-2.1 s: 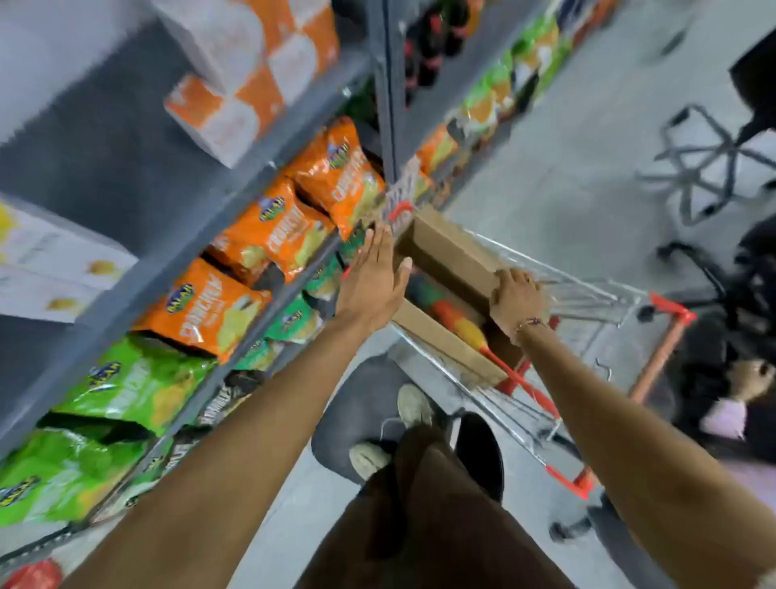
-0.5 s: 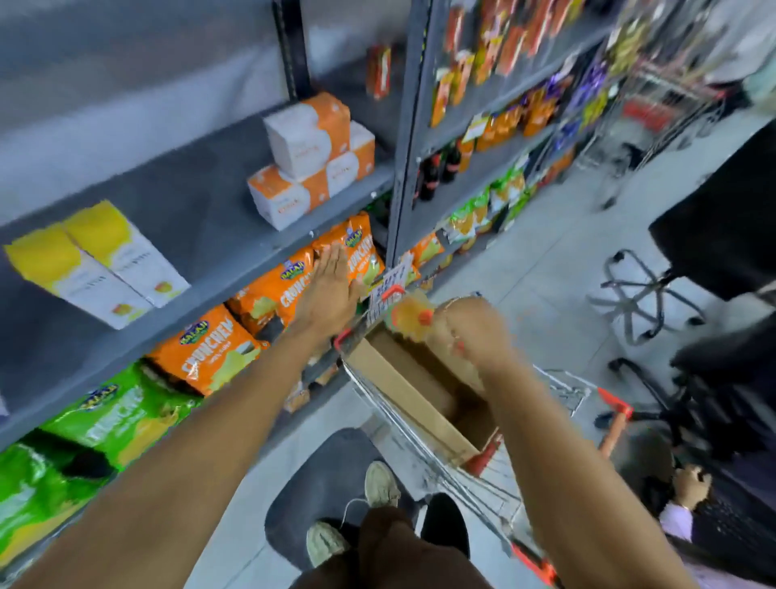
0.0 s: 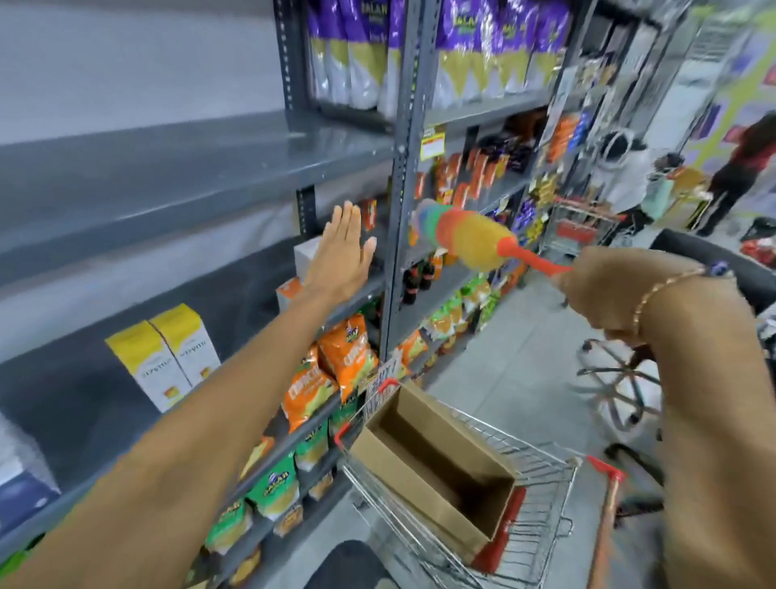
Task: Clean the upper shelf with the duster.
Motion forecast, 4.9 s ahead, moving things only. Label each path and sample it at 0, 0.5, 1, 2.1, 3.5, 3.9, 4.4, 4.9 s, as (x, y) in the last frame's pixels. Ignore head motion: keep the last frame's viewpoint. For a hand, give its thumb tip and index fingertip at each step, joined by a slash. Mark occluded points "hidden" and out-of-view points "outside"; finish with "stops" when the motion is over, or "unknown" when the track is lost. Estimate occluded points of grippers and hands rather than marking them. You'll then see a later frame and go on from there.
rainbow duster with red handle: (383, 314) (277, 125) outside outside outside outside (43, 183) (220, 143)
left hand: (366, 237)/(347, 207) (237, 165)/(197, 126) outside outside outside outside outside outside

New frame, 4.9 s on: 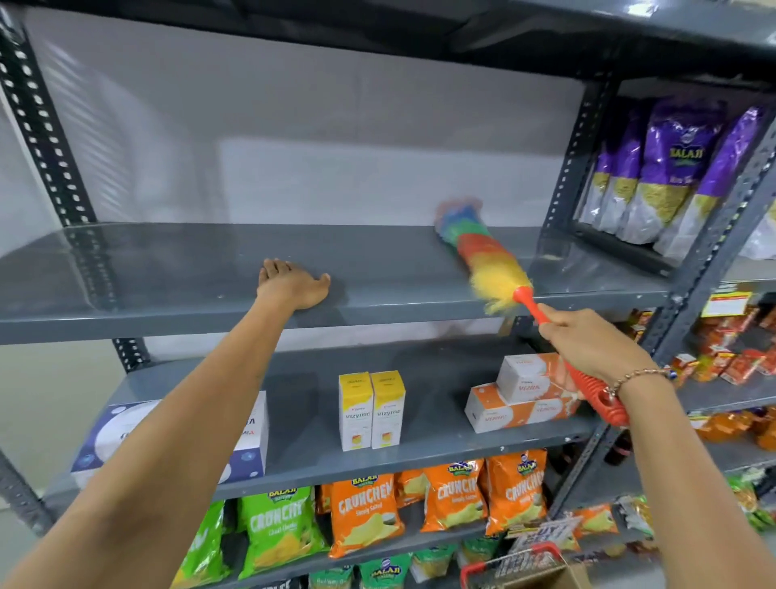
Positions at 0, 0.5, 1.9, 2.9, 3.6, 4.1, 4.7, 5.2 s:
rainbow duster with red handle: (500, 281) (457, 280) (593, 286) (588, 291) (611, 291) (637, 289) (626, 284) (681, 295)
left hand: (325, 279)/(283, 266) (372, 272)/(340, 260) (372, 273)/(339, 258) (371, 273)/(339, 259) (462, 273)/(426, 258) stops
right hand: (544, 322)/(515, 291) (504, 329)/(484, 304) (633, 337)/(615, 312) (611, 343)/(600, 314) (644, 347)/(633, 320) (666, 347)/(651, 319) (652, 340)/(639, 314) (721, 348)/(702, 315)

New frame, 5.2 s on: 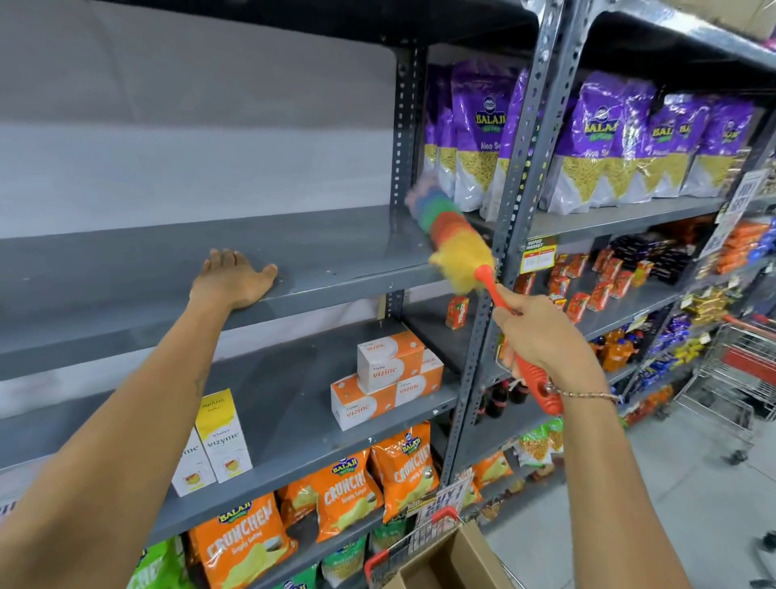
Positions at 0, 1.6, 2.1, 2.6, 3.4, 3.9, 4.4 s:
rainbow duster with red handle: (464, 260) (474, 314) (445, 292) (414, 267) (452, 282) (367, 266) (450, 287)
right hand: (499, 307)/(486, 277) (523, 378)/(516, 340) unknown

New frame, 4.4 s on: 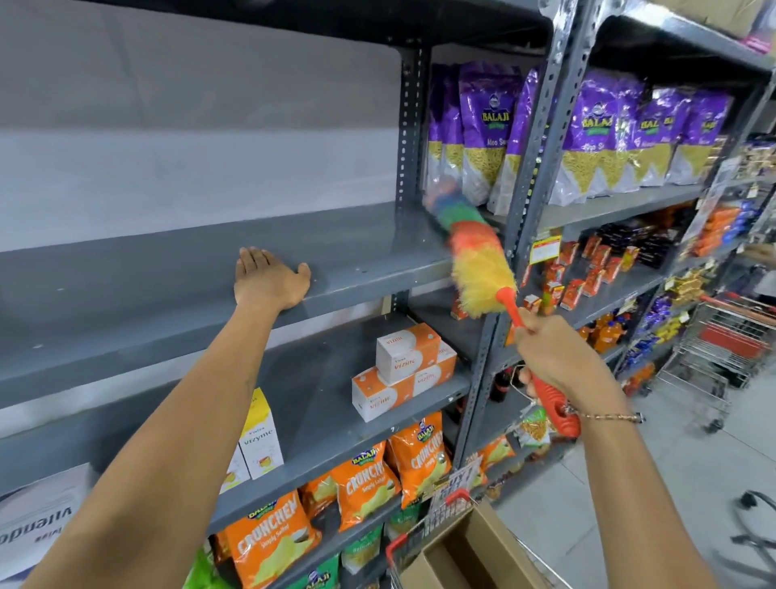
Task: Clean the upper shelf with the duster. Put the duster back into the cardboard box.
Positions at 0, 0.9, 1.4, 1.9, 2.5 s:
rainbow duster with red handle: (485, 281) (501, 503) outside outside outside
left hand: (299, 266)/(256, 250) (512, 460)/(507, 407) (442, 517)/(441, 480) (428, 579)/(427, 564) (430, 529)/(428, 521)

